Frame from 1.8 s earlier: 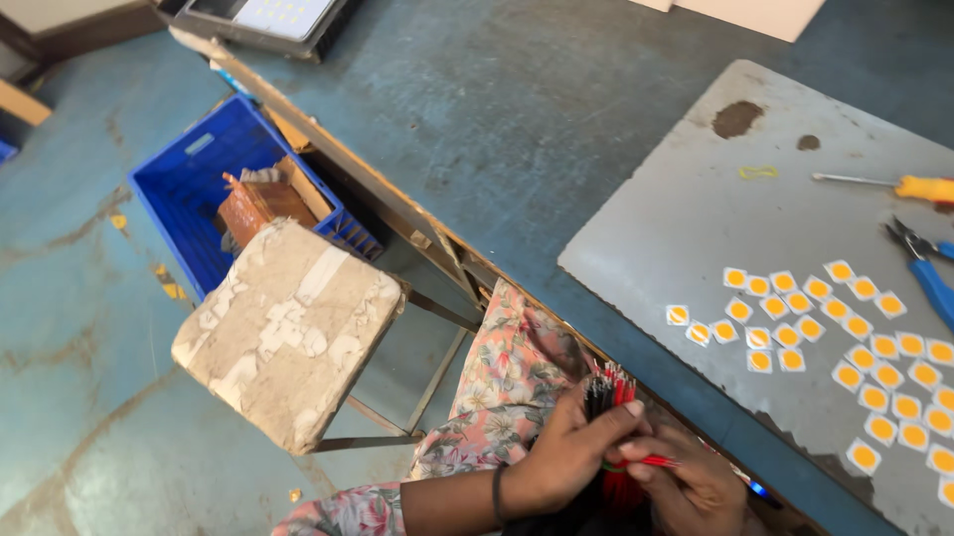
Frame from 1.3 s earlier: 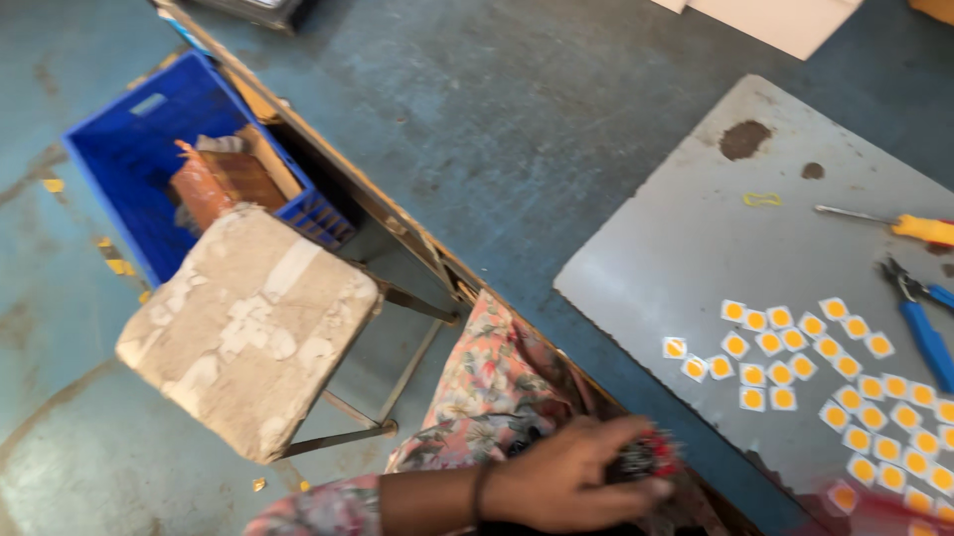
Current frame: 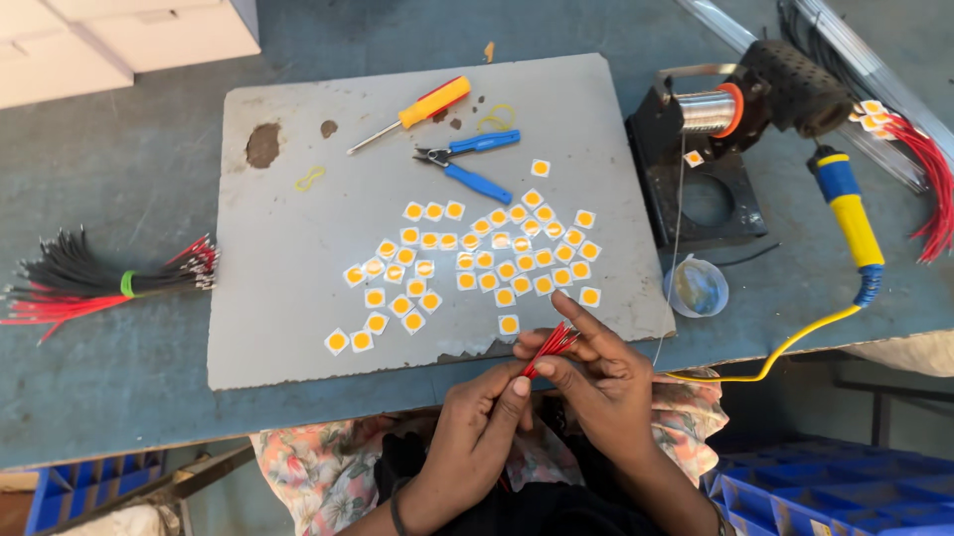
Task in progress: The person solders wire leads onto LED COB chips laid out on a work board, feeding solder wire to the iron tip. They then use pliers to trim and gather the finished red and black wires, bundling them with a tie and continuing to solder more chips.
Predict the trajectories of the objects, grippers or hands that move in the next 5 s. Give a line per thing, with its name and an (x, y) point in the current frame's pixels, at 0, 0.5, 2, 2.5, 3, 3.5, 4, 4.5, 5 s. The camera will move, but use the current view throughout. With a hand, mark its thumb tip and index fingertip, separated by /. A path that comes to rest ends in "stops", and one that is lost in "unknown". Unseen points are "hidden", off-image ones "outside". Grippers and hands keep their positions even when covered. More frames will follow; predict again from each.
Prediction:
small bunch of red wires: (547, 351) (551, 300) (494, 297) (462, 298) (347, 331) (377, 351) (442, 318) (451, 342) (454, 354)
blue-handled cutting pliers: (462, 161) (462, 161) (462, 161) (462, 161) (439, 156) (486, 87) (629, 306) (544, 309) (546, 315)
left hand: (524, 381)/(541, 385) (531, 323)/(543, 339) (490, 317)/(510, 308) (459, 319)/(477, 306) (339, 343)/(363, 352) (380, 357)/(392, 356) (438, 329)/(453, 327) (450, 352)/(445, 351) (454, 364)/(451, 360)
right hand: (542, 363)/(557, 294) (545, 310)/(560, 251) (499, 312)/(500, 255) (466, 301)/(452, 295) (424, 209)/(410, 148) (451, 129)/(441, 67) (541, 318)/(555, 276) (467, 344)/(480, 292) (487, 348)/(480, 300)

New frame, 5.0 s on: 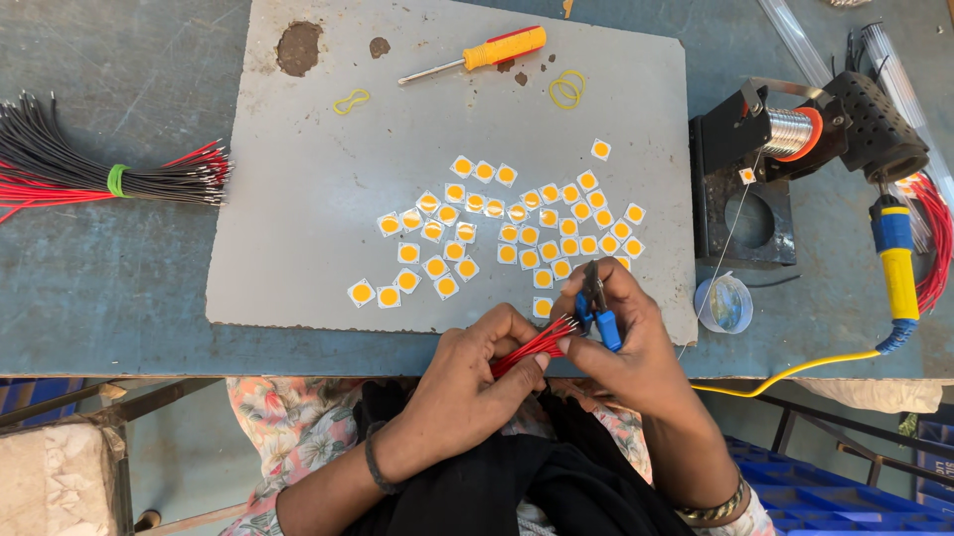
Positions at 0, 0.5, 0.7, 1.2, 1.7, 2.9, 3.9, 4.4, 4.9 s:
small bunch of red wires: (537, 345) (545, 345) (540, 332) (527, 316) (524, 333) (521, 350) (520, 351) (521, 356) (522, 366)
blue-handled cutting pliers: (596, 310) (617, 306) (632, 294) (584, 366) (572, 377) (573, 383) (573, 385) (572, 386) (574, 394)
left hand: (543, 359)/(534, 352) (548, 358)/(539, 352) (543, 341)/(546, 342) (542, 325)/(551, 332) (544, 346)/(549, 345) (545, 361)/(546, 357) (537, 359)/(545, 351) (544, 370)/(546, 367) (543, 379)/(547, 375)
right hand: (567, 344)/(572, 293) (573, 338)/(593, 291) (600, 324)/(613, 275) (586, 385)/(556, 341) (566, 399)/(539, 361) (557, 405)/(543, 378) (555, 405)/(546, 383) (558, 416)/(542, 380) (555, 422)/(545, 393)

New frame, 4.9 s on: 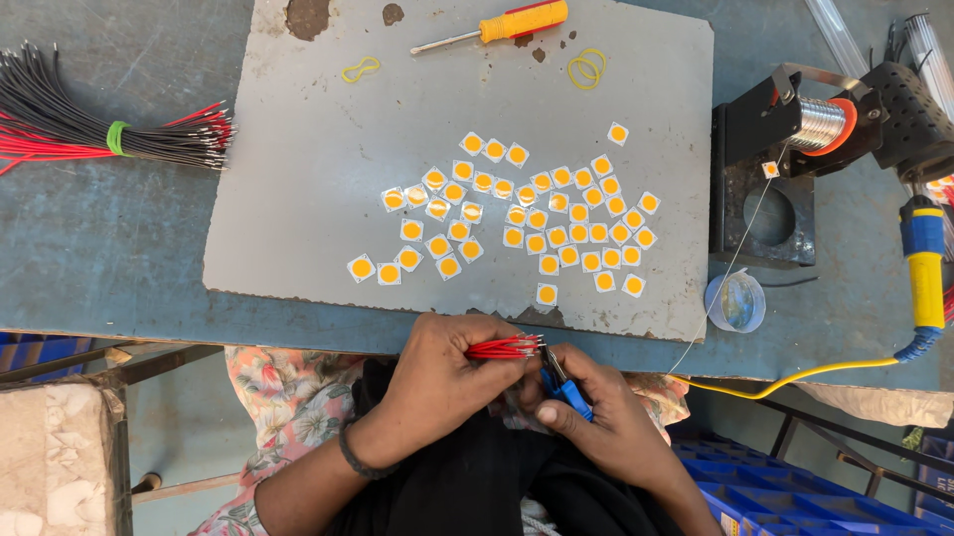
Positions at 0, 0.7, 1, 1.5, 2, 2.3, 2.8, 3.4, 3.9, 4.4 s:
small bunch of red wires: (504, 348) (512, 392) (533, 399) (542, 386) (553, 396) (563, 400) (561, 400) (539, 393) (541, 399) (556, 419)
blue-handled cutting pliers: (560, 383) (564, 421) (583, 430) (595, 421) (602, 431) (607, 435) (609, 434) (591, 423) (591, 426) (597, 449)
left hand: (524, 362)/(529, 359) (532, 401)/(538, 383) (549, 409)/(558, 393) (558, 399)/(565, 379) (568, 408)/(577, 390) (578, 415)/(589, 398) (575, 411)/(587, 397) (554, 402)/(567, 385) (555, 409)/(568, 392) (566, 427)/(576, 411)
right hand: (535, 408)/(528, 379) (535, 444)/(529, 406) (555, 454)/(550, 410) (569, 444)/(559, 413) (574, 452)/(570, 423) (580, 470)/(571, 416) (579, 466)/(573, 424) (562, 450)/(557, 420) (562, 451)/(559, 420) (569, 466)/(571, 447)

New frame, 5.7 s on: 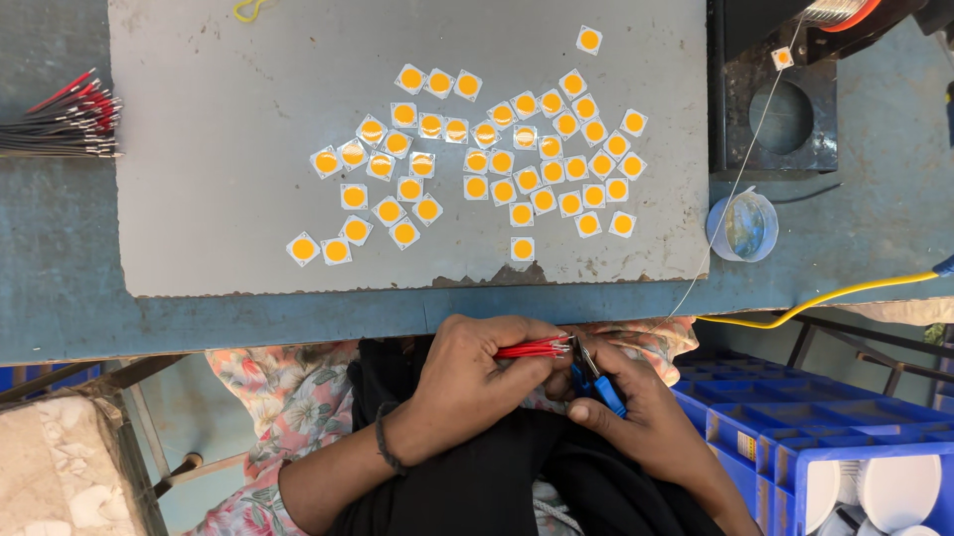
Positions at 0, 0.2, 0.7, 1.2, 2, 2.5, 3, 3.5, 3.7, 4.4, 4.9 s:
small bunch of red wires: (531, 350) (532, 351) (535, 353) (556, 342) (544, 338) (544, 343) (544, 348) (546, 353) stops
blue-handled cutting pliers: (596, 380) (596, 381) (597, 383) (625, 381) (599, 376) (599, 381) stops
right hand: (567, 408)/(555, 350) (566, 410)/(557, 357) (565, 414)/(561, 370) (596, 404)/(592, 373) (573, 403)/(564, 364) (570, 407)/(566, 373) (571, 409)/(566, 371) (570, 426)/(567, 374) stops

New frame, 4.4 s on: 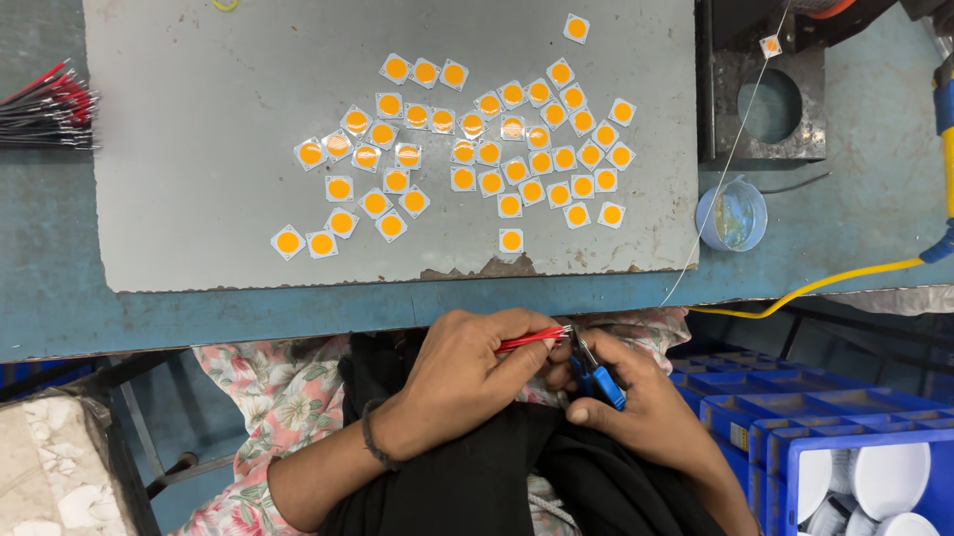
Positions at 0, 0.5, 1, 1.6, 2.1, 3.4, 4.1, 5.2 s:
small bunch of red wires: (531, 338) (529, 343) (531, 345) (541, 339) (544, 347) (554, 360) (538, 333) (526, 335)
left hand: (543, 344)/(554, 330) (540, 347)/(552, 331) (542, 349)/(554, 333) (553, 342)/(565, 325) (546, 353)/(562, 323) (546, 364)/(568, 328) (544, 332)/(540, 329) (538, 335)/(542, 331)
right hand: (563, 414)/(558, 360) (557, 414)/(553, 363) (559, 405)/(558, 369) (567, 424)/(564, 376) (563, 422)/(563, 380) (564, 410)/(568, 376) (579, 412)/(572, 366) (565, 404)/(557, 355)

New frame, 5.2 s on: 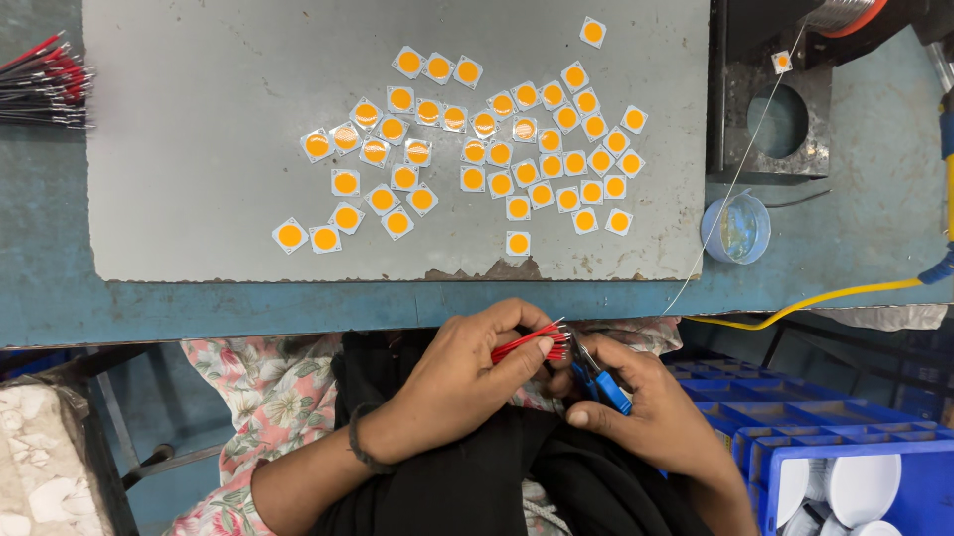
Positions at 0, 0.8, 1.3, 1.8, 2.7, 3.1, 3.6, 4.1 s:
small bunch of red wires: (531, 345) (538, 354) (536, 353) (540, 357) (546, 356) (547, 358) (550, 361) (534, 346)
left hand: (543, 346)/(547, 341) (547, 361)/(564, 361) (548, 362)/(564, 356) (552, 364)/(568, 361) (540, 363)/(559, 337) (539, 368)/(557, 337) (539, 369)/(558, 339) (533, 342)/(523, 331)
right hand: (566, 416)/(558, 366) (603, 439)/(565, 396) (571, 428)/(559, 379) (574, 415)/(569, 385) (570, 430)/(556, 370) (567, 429)/(556, 370) (566, 419)/(567, 379) (558, 435)/(553, 378)

